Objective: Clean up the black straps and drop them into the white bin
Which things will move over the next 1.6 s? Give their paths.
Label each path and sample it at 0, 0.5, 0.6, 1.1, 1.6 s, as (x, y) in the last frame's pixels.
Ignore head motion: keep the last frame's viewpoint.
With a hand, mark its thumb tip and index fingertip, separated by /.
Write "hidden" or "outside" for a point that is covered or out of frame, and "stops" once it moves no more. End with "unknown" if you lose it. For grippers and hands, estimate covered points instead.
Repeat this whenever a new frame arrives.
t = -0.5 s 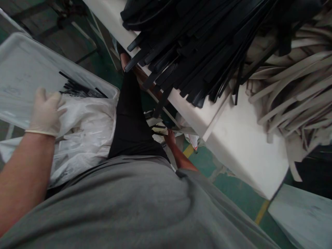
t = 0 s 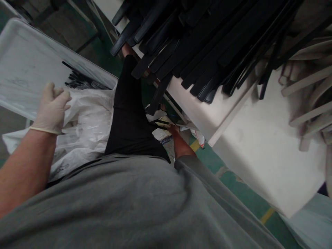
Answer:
black straps: (163, 126) (159, 127) (160, 131) (149, 138) (139, 127)
left hand: (73, 97)/(54, 84) (67, 93)/(59, 84) (68, 91)/(70, 86) (92, 109)/(100, 105) outside
right hand: (166, 121)/(166, 121) (166, 124)/(164, 132) (161, 130)/(160, 134) (153, 137)/(145, 133) (136, 132)/(132, 132)

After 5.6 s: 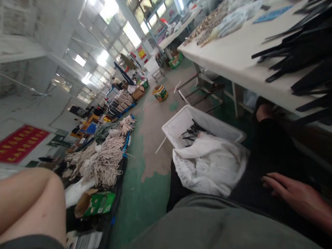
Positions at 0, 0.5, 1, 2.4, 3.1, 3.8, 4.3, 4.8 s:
black straps: (266, 183) (267, 180) (224, 179) (206, 149) (192, 134) (191, 124) (186, 113) (194, 110)
large white cloth: (210, 165) (210, 165) (210, 165) (199, 169) (196, 168) (200, 165) stops
right hand: (260, 179)/(260, 182) (262, 176)/(264, 185) (230, 183)/(223, 174) (202, 149)/(203, 160) (191, 150)/(195, 152) (199, 136)/(203, 138) (196, 122)/(199, 125) (196, 122)/(196, 123)

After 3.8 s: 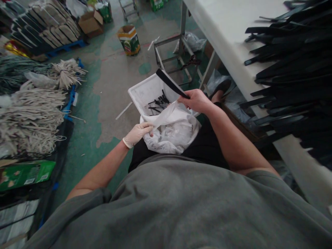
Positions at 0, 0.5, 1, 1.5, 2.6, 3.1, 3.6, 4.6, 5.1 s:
black straps: (173, 85) (170, 69) (180, 69) (165, 123) (164, 119) (171, 119) (168, 119) (170, 128) (166, 129)
left hand: (153, 128)/(155, 128) (158, 141)/(160, 141) (154, 126)/(154, 128) (146, 109)/(146, 113) (158, 112)/(158, 114) (163, 111)/(163, 114) (163, 113)/(164, 115) (168, 121)/(170, 122) (138, 108)/(144, 106)
right hand: (178, 101)/(180, 104) (178, 85)/(180, 89) (178, 85)/(177, 87) (169, 132)/(171, 141) (171, 124)/(166, 113) (173, 121)/(170, 107) (173, 121)/(168, 110) (171, 123)/(167, 115) (190, 147)/(193, 151)

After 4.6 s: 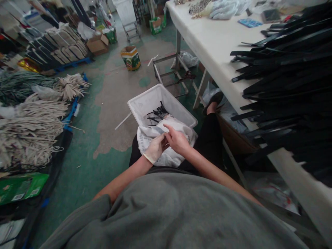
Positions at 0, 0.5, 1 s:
black straps: (166, 140) (163, 141) (163, 161)
left hand: (164, 133)/(166, 134) (136, 120)/(142, 118) (157, 137)/(158, 135)
right hand: (167, 135)/(163, 127) (186, 160)/(189, 164) (192, 127)/(187, 130)

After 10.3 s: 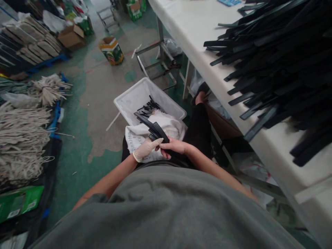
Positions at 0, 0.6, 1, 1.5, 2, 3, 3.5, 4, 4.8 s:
black straps: (157, 131) (196, 125) (194, 131) (185, 133) (162, 124) (161, 125) (170, 123) (180, 122) (165, 131)
left hand: (163, 138)/(163, 142) (156, 139)/(157, 142) (158, 137)/(158, 135) (142, 132)/(143, 135) (144, 136)/(151, 136) (161, 148)/(157, 148) (150, 143)/(149, 149) unknown
right hand: (159, 145)/(156, 151) (186, 134)/(184, 138) (188, 131)/(186, 135) (180, 133)/(179, 138) (159, 132)/(156, 136) (161, 141)/(161, 145) (164, 136)/(164, 140) (173, 129)/(172, 133) (165, 146)/(168, 150)

